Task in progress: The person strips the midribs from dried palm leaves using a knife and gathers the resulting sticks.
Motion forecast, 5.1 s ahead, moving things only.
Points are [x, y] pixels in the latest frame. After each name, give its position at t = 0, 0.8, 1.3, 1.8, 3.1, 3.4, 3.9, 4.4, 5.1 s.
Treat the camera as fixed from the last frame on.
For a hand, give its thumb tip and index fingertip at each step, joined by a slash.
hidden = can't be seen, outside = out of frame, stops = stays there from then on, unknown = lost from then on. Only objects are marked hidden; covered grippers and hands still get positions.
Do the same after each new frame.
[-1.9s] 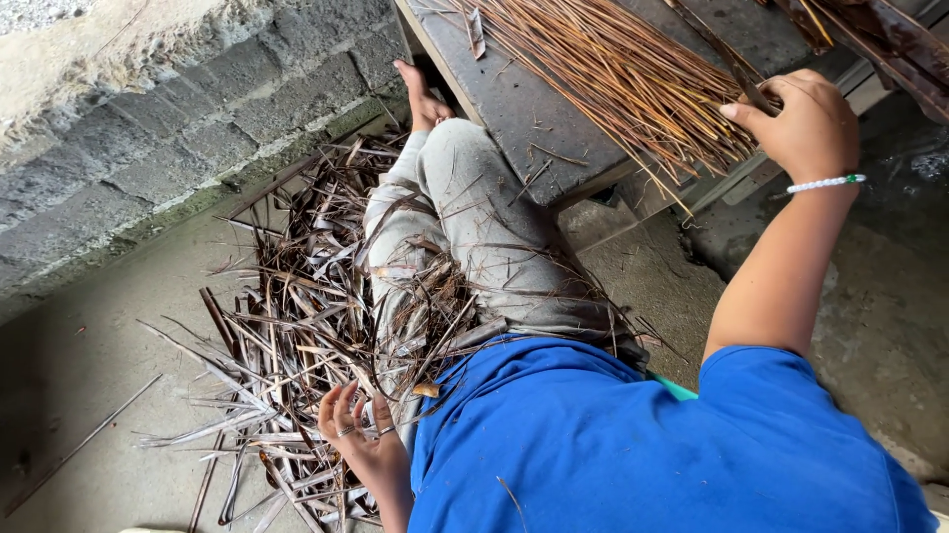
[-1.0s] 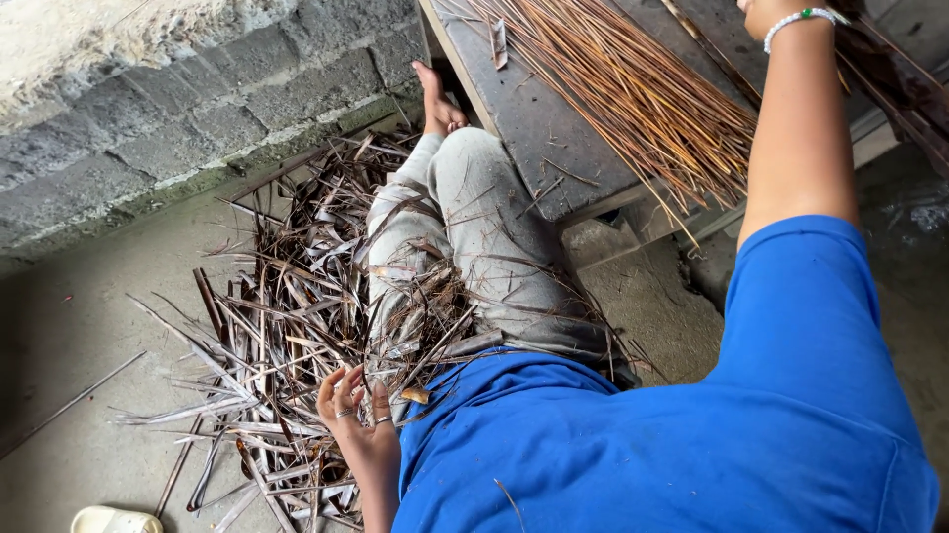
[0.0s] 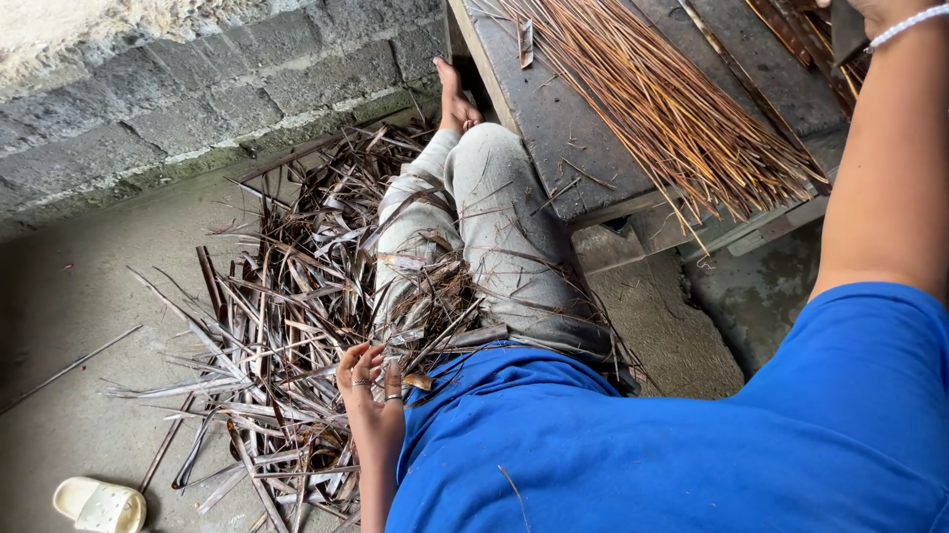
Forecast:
dark-bladed knife: [847, 30] hidden hidden hidden [397, 350] [395, 378] [402, 389] [405, 397] [404, 405]
dried palm leaf with midrib: hidden hidden hidden hidden [273, 307] [239, 297] [272, 285] [297, 276] [328, 272]
left hand: [395, 366]/[385, 349] [402, 370]/[397, 351] [405, 371]/[400, 353] [411, 376]/[409, 358] [360, 387]/[363, 374] [363, 385]/[363, 370] [361, 394]/[369, 398] [378, 406]/[380, 406] [373, 411]/[368, 396]
right hand: outside/[793, 7] [837, 63]/[853, 86] unknown

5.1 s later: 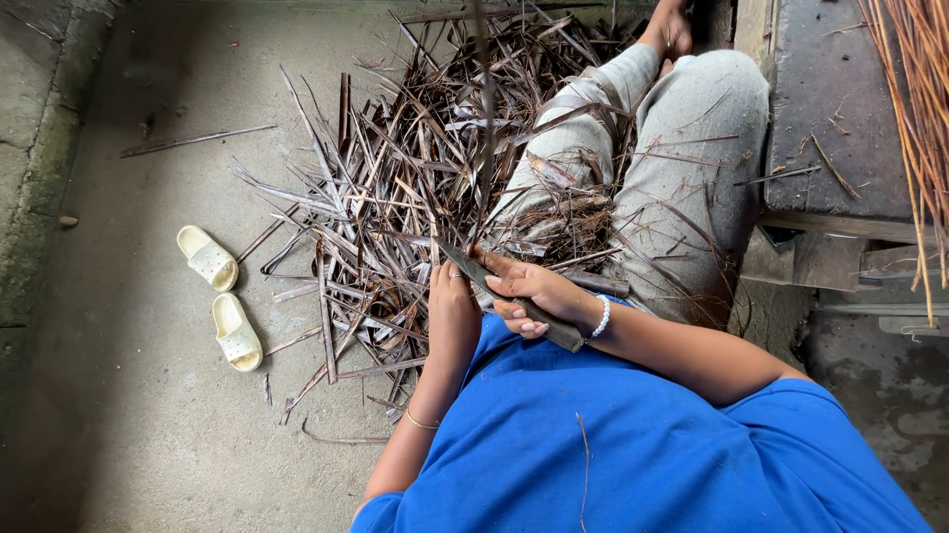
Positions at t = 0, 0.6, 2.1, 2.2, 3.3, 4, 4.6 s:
dark-bladed knife: [504, 293] [516, 307] [544, 224] [548, 223] [526, 236] [534, 240] [538, 230]
dried palm leaf with midrib: [486, 133] [505, 139] [536, 180] [536, 179] [571, 146] [557, 170] [526, 192]
left hand: [463, 285]/[464, 270] [457, 299]/[461, 313] [376, 363]/[387, 355] [365, 368]/[375, 362] [493, 241]/[487, 226] [445, 256]/[446, 254] [370, 312]/[378, 305]
right hand: [490, 280]/[466, 260] [509, 301]/[475, 282] [537, 218]/[523, 192] [538, 215]/[525, 191] [523, 232]/[513, 205] [525, 231]/[515, 205] [532, 221]/[520, 202]

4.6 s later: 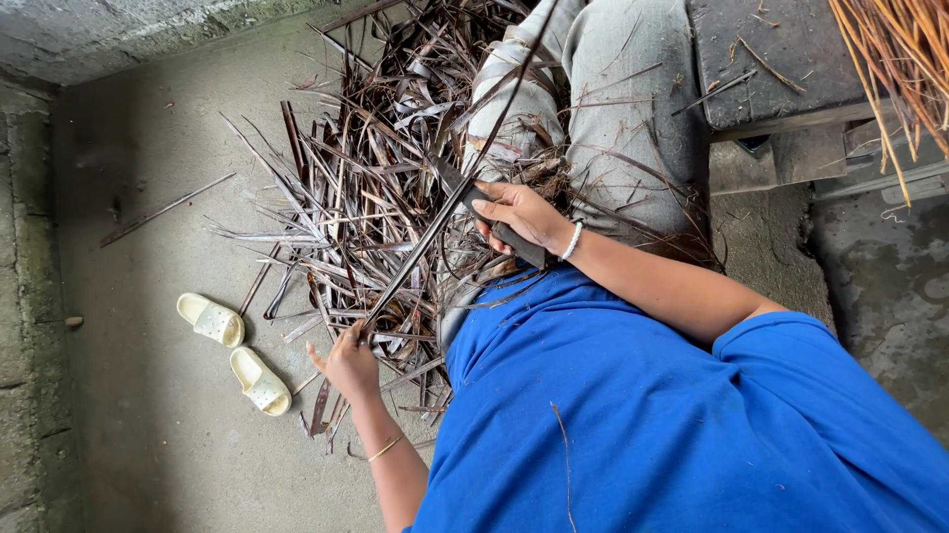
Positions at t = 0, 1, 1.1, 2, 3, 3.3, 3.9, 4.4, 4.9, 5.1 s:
dark-bladed knife: [486, 212] [512, 166] [506, 171] [530, 156] [473, 226] [472, 242] [642, 98] [739, 87] [514, 232] [490, 281]
dried palm leaf with midrib: [469, 175] [328, 338] [321, 313] [349, 231] [381, 147] [492, 161] [569, 143] [591, 148] [451, 159] [449, 158]
left hand: [358, 334]/[363, 325] [288, 429]/[278, 408] [300, 419]/[279, 390] [331, 351]/[325, 307] [433, 270]/[423, 234] [424, 277]/[430, 244] [421, 324]/[421, 314] [424, 349]/[429, 340] [450, 294]/[455, 287] [464, 282]/[470, 272]
right hand: [476, 206]/[461, 189] [501, 160]/[493, 143] [496, 164]/[488, 147] [522, 140]/[520, 123] [474, 238]/[443, 205] [470, 245]/[448, 232] [644, 99]/[638, 58] [710, 82]/[731, 12] [517, 238]/[485, 193] [490, 291]/[452, 257]

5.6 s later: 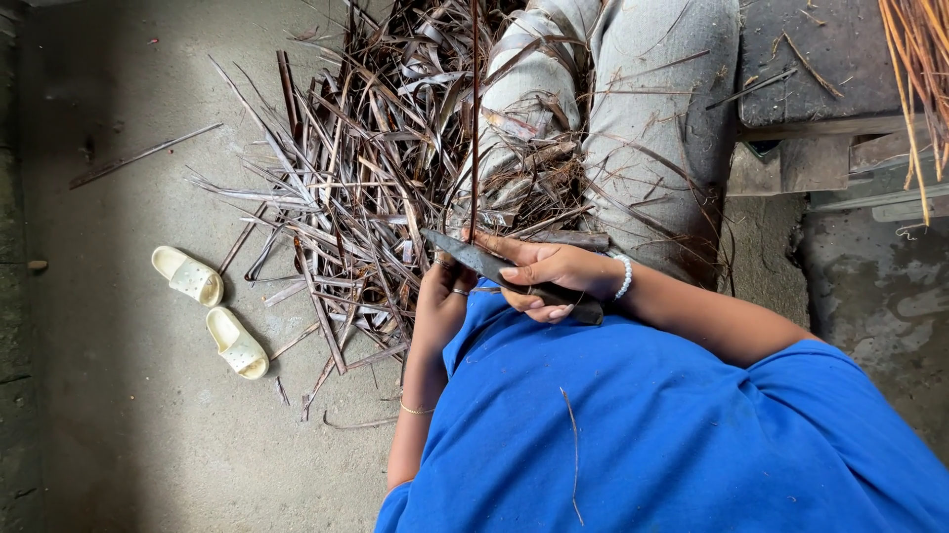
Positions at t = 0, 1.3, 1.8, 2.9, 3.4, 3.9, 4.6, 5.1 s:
dark-bladed knife: [509, 275] [485, 256] [488, 267] [496, 253] [511, 225] [506, 250] [508, 239] [519, 218]
dried palm leaf with midrib: [474, 126] [498, 115] [528, 124] [529, 117] [530, 120] [512, 131] [509, 143] [505, 149]
left hand: [468, 271]/[471, 271] [469, 251]/[465, 246] [446, 254]/[451, 247] [446, 267]/[451, 244] [441, 282]/[441, 259] [422, 283]/[430, 274] [406, 306]/[415, 292] [387, 320]/[392, 305]
right hand: [505, 273]/[468, 241] [475, 246]/[456, 214] [480, 266]/[451, 235] [485, 248]/[468, 215] [495, 226]/[485, 193] [491, 244]/[469, 206] [497, 234]/[477, 196] [510, 219]/[490, 172]

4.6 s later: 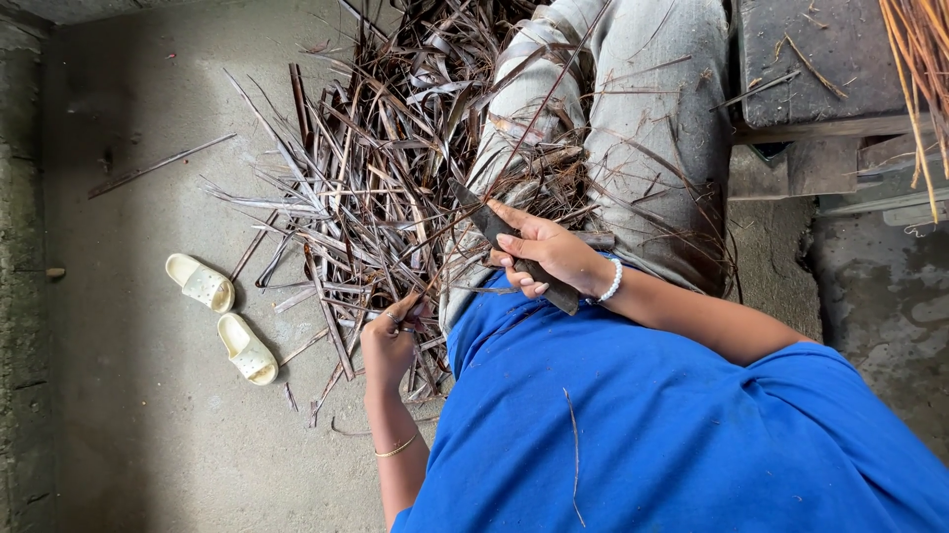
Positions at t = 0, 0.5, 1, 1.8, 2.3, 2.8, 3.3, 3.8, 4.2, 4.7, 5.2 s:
dark-bladed knife: [513, 247] [524, 226] [516, 233] [557, 177] [521, 245] [550, 193] [560, 191] [536, 219] [560, 187] [537, 212] [570, 175]
left hand: [412, 313]/[421, 300] [393, 328]/[399, 313] [394, 310]/[399, 298] [372, 327]/[374, 321] [382, 330]/[388, 322] [368, 346]/[375, 342] [362, 353]/[368, 346] [357, 340]/[357, 334] [342, 341]/[344, 336] [347, 335]/[351, 329] [342, 345]/[347, 340]
right hand: [502, 242]/[481, 205] [514, 227]/[494, 182] [512, 231]/[492, 186] [550, 179]/[541, 121] [517, 245]/[485, 197] [551, 199]/[532, 141] [560, 196]/[536, 135] [535, 221]/[510, 165] [556, 190]/[538, 129] [535, 216]/[515, 159] [567, 179]/[555, 117]

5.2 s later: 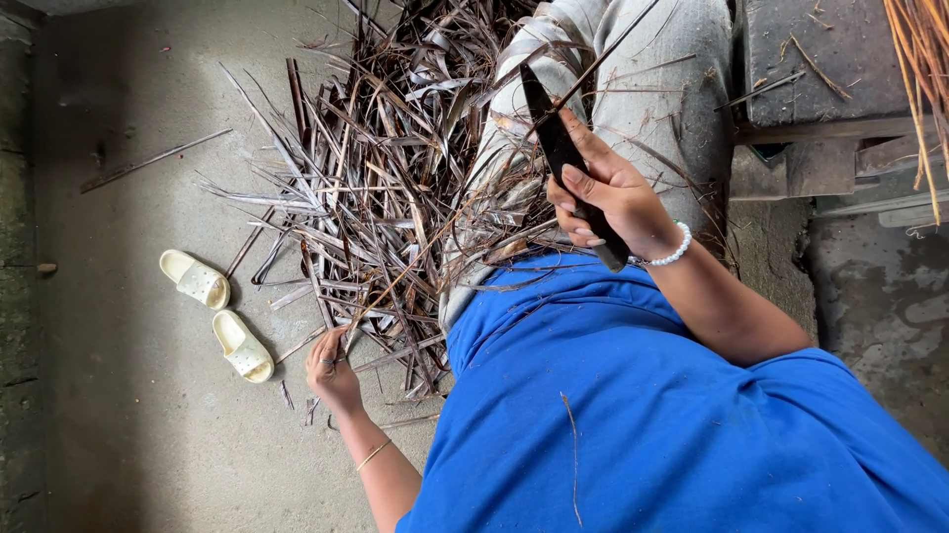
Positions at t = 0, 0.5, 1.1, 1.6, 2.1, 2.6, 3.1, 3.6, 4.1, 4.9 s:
dark-bladed knife: [571, 167] [596, 142] [653, 94] [659, 71] [694, 52] [513, 231] [526, 263] [571, 158] [550, 205] [518, 273]
dried palm leaf with midrib: [504, 160] [510, 163] [507, 173] [486, 207] [163, 419] [398, 163] [498, 141] [518, 144] [285, 138] [550, 134]
left hand: [338, 338]/[343, 333] [342, 347]/[340, 333] [313, 402]/[312, 390] unknown
right hand: [567, 171]/[556, 108] [595, 152]/[598, 80] [647, 103]/[665, 22] [652, 73]/outside [671, 24]/outside [525, 249]/[492, 188] [521, 267]/[483, 228] [554, 164]/[531, 101] [538, 168]/[506, 135] [514, 275]/[471, 245]

